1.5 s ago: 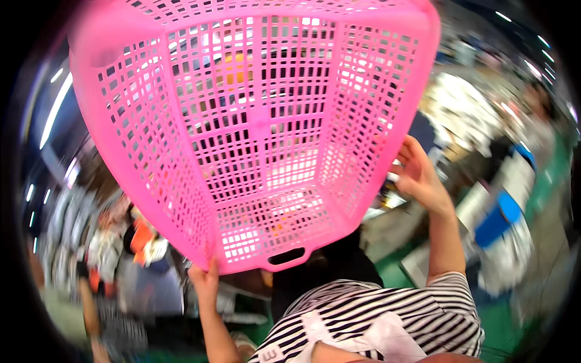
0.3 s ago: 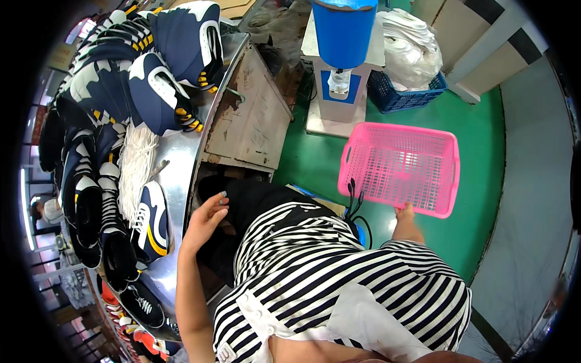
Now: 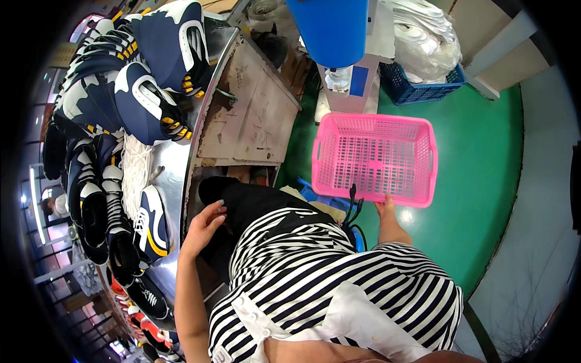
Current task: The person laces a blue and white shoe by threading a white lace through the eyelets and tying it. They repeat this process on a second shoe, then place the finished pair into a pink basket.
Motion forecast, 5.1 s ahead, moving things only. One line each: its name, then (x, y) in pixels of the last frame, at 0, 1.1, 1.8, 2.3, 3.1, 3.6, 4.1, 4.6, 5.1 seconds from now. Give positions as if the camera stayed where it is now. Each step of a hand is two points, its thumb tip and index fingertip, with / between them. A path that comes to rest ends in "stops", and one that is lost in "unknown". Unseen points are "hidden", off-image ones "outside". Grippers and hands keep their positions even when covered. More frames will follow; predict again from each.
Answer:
pink plastic basket: (374, 162) (243, 167) stops
navy and white shoe upper: (152, 223) (152, 223) (140, 220) (143, 314) (139, 290) stops
navy and white shoe upper: hidden (129, 253) (129, 253) (129, 253) (128, 252) (143, 293) (163, 270) (174, 274) (156, 261)
white shoelace: hidden hidden hidden hidden hidden hidden hidden (175, 236) (159, 248)
small lacing hook tool: (156, 172) (156, 172) hidden hidden (160, 164) (130, 204) (103, 253) (127, 245) (149, 237)
left hand: (221, 218)/(221, 202) (222, 247)/(214, 234) (143, 238)/(149, 231) (146, 301)/(146, 305) (145, 277)/(133, 273) (155, 291)/(141, 291) (160, 263)/(154, 265) (172, 267)/(180, 266) (151, 257)/(163, 247)
right hand: (386, 193)/(385, 192) (302, 158)/(302, 160) (165, 165)/(159, 163) (166, 158)/(163, 154) (164, 166)/(161, 160) (157, 216)/(152, 217) (116, 258)/(112, 256) (168, 249)/(170, 246) (151, 246)/(149, 240)

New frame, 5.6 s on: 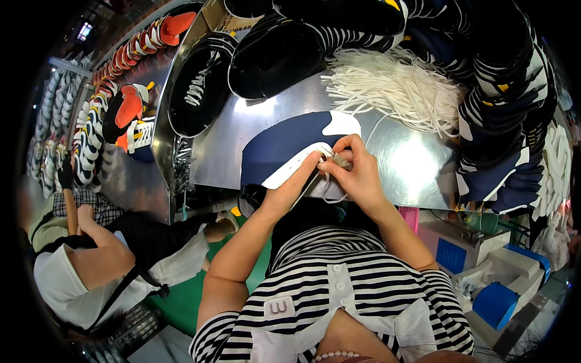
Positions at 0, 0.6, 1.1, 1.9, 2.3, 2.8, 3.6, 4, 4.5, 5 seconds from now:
navy and white shoe upper: (295, 152) (303, 159) (292, 175) (298, 141) (302, 111) (320, 147) (318, 144) (326, 149) stops
white shoelace: (330, 181) (332, 192) (328, 196) (332, 176) (314, 162) (361, 192) (347, 153) (351, 160) (352, 147) (349, 161)
small lacing hook tool: (340, 162) (339, 173) (345, 168) (352, 163) (355, 197) (382, 181) (357, 125) (358, 139) (359, 157) (360, 174)
left hand: (316, 154)/(321, 151) (319, 168)/(322, 161) (317, 174)/(317, 166) (311, 172)/(309, 162) (279, 148)/(271, 136) (320, 165)/(318, 154) (342, 159)/(329, 159) (340, 156)/(324, 158) (339, 161)/(331, 155) (326, 173)/(334, 165)
right hand: (322, 163)/(336, 152) (339, 176)/(338, 171) (325, 166)/(332, 154) (336, 159)/(336, 157) (349, 202)/(353, 195) (363, 187)/(364, 187) (336, 123)/(339, 122) (356, 168)/(359, 165) (353, 168)/(357, 168) (364, 177)/(370, 170)

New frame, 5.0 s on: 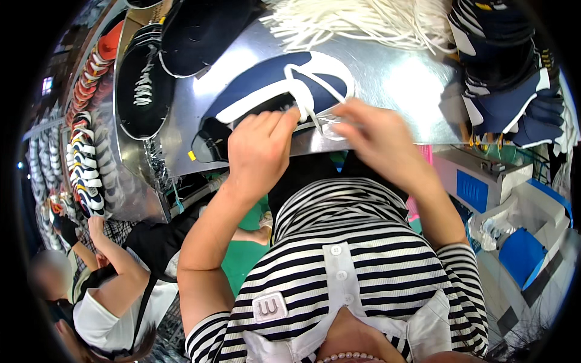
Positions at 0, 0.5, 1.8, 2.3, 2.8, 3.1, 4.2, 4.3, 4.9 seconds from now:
navy and white shoe upper: (277, 102) (271, 97) (319, 88) (313, 83) (307, 86) (287, 94) (297, 95) stops
white shoelace: (316, 104) (324, 148) (229, 102) (297, 82) (246, 74) (210, 114) (336, 121) stops
small lacing hook tool: (334, 118) (362, 75) (417, 86) (391, 70) (368, 60) (349, 61) (338, 88) stops
left hand: (291, 126)/(297, 115) (304, 112)/(305, 120) (126, 140)/(125, 141) (254, 92)/(249, 92) (173, 83)/(179, 80) (112, 157)/(110, 158) (318, 87)/(314, 88) (319, 89)/(315, 87) (320, 99)/(319, 95)
right hand: (340, 121)/(348, 110) (334, 90)/(347, 69) (386, 79)/(399, 74) (365, 76)/(387, 65) (352, 66)/(360, 61) (339, 66)/(347, 59) (326, 95)/(335, 75) (326, 95)/(336, 76) (339, 95)/(341, 92)

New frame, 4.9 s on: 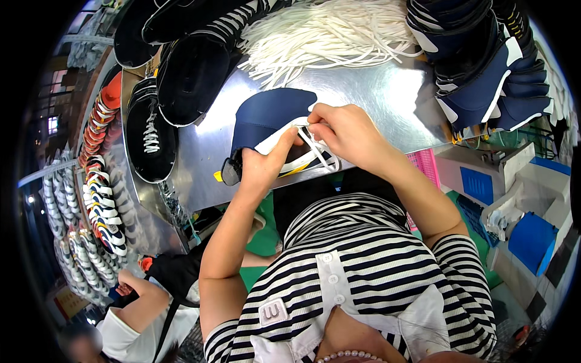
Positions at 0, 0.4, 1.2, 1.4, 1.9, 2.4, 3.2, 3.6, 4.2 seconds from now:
navy and white shoe upper: (275, 132) (285, 132) (291, 136) (286, 140) (288, 136) (290, 133) (287, 132) (289, 132) (297, 133)
white shoelace: (320, 150) (323, 146) (305, 143) (309, 141) (306, 139) (308, 162) (298, 133) (307, 133) (318, 136)
small lacing hook tool: (313, 123) (309, 99) (319, 104) (322, 106) (342, 152) (320, 156) (318, 137) (325, 159) (329, 159)
left hand: (296, 133)/(296, 129) (301, 133)/(300, 127) (235, 187)/(226, 177) (295, 161)/(286, 156) (294, 158)/(283, 147) (300, 191)/(294, 185) (302, 155)/(281, 144) (303, 154)/(285, 144) (306, 160)/(296, 146)
right hand: (313, 126)/(315, 122) (312, 106)/(310, 99) (311, 92)/(312, 83) (325, 115)/(321, 100) (319, 155)/(321, 142) (308, 165)/(300, 174) (301, 138)/(303, 135) (322, 160)/(327, 155) (325, 160)/(330, 157)

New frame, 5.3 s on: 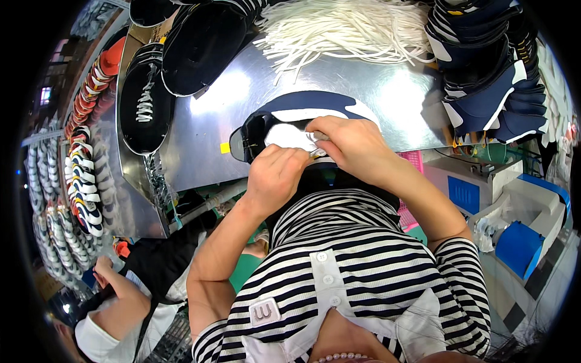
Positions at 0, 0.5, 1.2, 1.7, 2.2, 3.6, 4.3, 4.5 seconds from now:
navy and white shoe upper: (304, 125) (307, 124) (297, 131) (305, 126) (295, 115) (292, 114) (334, 119) (322, 123)
white shoelace: (314, 141) (320, 142) (329, 145) (325, 146) (307, 134) (315, 107) (341, 136) (336, 124)
small lacing hook tool: (320, 136) (326, 125) (336, 109) (348, 136) hidden (352, 131) (346, 189) (349, 183)
left hand: (310, 160)/(307, 157) (302, 157)/(296, 153) (313, 131)/(288, 108) (307, 131)/(291, 114) (298, 128)/(286, 107) (306, 130)/(301, 118) (322, 143)/(325, 130) (322, 143)/(325, 125)
right hand: (322, 142)/(313, 130) (314, 146)/(307, 133) (314, 116)/(317, 106) (338, 136)/(343, 129) (310, 120)/(314, 107) (339, 141)/(343, 134) (335, 188)/(333, 184) (351, 134)/(351, 130)

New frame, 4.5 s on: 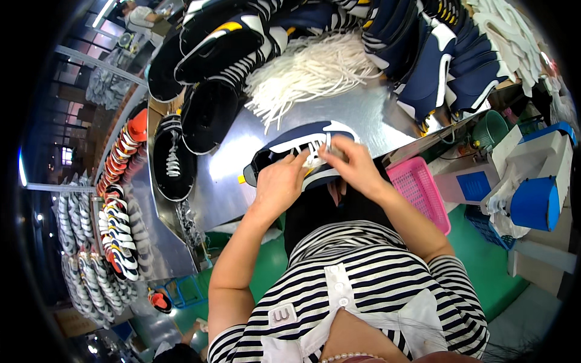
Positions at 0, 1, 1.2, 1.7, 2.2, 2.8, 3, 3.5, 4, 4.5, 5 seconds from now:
navy and white shoe upper: (301, 154) (305, 153) (307, 154) (299, 158) (292, 165) (302, 168) (301, 165) (295, 167) (300, 164) (301, 163) (297, 160)
white shoelace: (313, 152) (320, 154) (320, 154) (318, 170) (319, 190) (310, 170) (310, 159) (314, 172) (314, 175) (300, 172) (312, 163)
small lacing hook tool: (335, 196) (341, 172) (338, 172) (381, 154) (317, 164) (341, 125) (352, 107) (322, 148) (322, 164) (324, 153) (326, 143)
left hand: (306, 170)/(306, 156) (319, 170)/(310, 166) (320, 173)/(311, 167) (311, 180)/(305, 176) (307, 185)/(304, 182) (310, 192)/(307, 187) (312, 189)/(306, 168) (311, 164)/(292, 151) (306, 167)/(292, 154) (291, 161)/(287, 150) (300, 160)/(276, 139)
right hand: (324, 156)/(326, 153) (338, 174)/(343, 164) (338, 173)/(343, 163) (362, 161)/(368, 151) (314, 172)/(312, 164) (349, 88)/(347, 78) (341, 116)/(341, 107) (309, 154)/(311, 147) (321, 165)/(327, 164) (309, 165)/(310, 158) (324, 146)/(322, 140)

